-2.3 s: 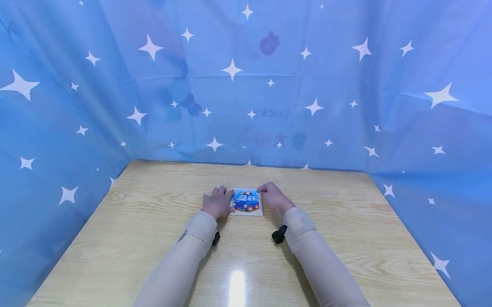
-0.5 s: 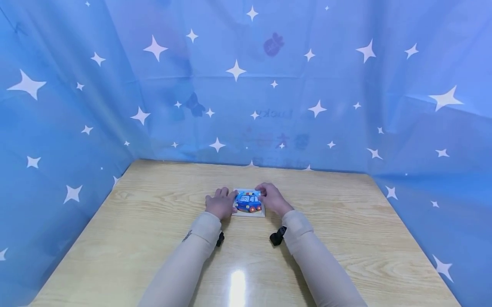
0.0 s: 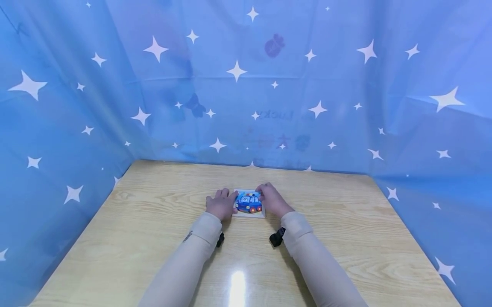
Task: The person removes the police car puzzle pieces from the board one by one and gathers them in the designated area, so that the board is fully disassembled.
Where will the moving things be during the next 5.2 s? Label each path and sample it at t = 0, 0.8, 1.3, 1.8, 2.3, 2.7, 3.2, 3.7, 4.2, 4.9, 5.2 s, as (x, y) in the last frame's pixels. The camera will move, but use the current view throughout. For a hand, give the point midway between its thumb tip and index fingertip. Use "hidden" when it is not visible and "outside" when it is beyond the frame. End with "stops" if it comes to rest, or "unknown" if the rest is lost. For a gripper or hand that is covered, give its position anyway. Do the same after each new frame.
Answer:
light blue corner puzzle piece: (257, 194) (257, 195) (260, 196) (270, 196) (277, 197) stops
right hand: (262, 195) (263, 195) (268, 197) (277, 196) (285, 197) (285, 197) (285, 196) (265, 193) (258, 193) stops

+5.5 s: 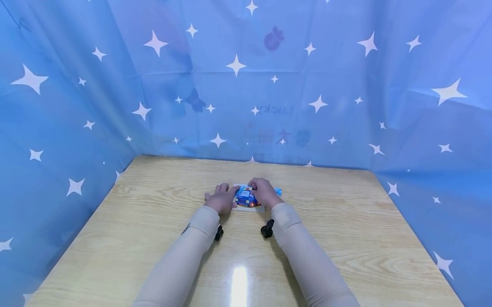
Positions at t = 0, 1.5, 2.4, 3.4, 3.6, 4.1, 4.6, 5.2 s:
puzzle piece with police siren: (249, 188) (248, 189) (260, 188) (281, 190) (288, 191) (291, 191) stops
right hand: (255, 189) (255, 189) (270, 188) (291, 192) (298, 191) unknown

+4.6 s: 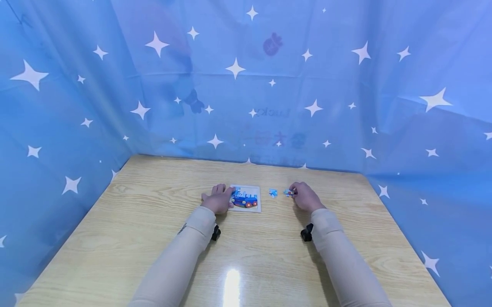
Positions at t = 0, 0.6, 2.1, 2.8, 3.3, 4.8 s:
right hand: (298, 193) (300, 191) (247, 193) (246, 193) (245, 191) (246, 188)

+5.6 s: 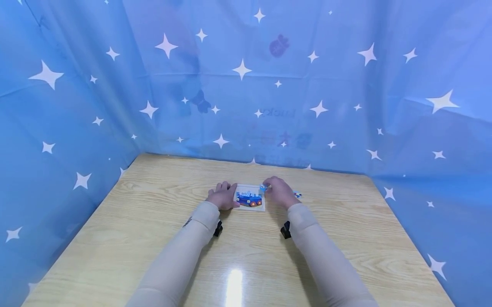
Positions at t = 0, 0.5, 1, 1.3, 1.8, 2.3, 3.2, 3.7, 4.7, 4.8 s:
blue patterned corner puzzle piece: (263, 188) (279, 190) (301, 189) (310, 193) (314, 196) stops
right hand: (271, 188) (288, 190) (309, 188) (318, 193) (324, 195) (322, 194) (254, 192) (250, 195) stops

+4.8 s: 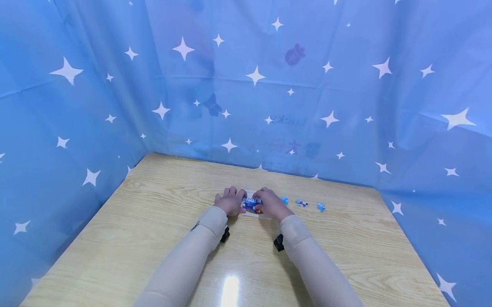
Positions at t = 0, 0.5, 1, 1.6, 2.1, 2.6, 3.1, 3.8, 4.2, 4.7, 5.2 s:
dark blue car puzzle piece: (247, 201) (247, 201) (248, 202) (250, 201) (247, 202) (249, 201) (266, 198) (287, 204) (288, 213) stops
right hand: (259, 204) (260, 204) (262, 204) (260, 200) (252, 201) (256, 201) (272, 198) (293, 205) (294, 214) stops

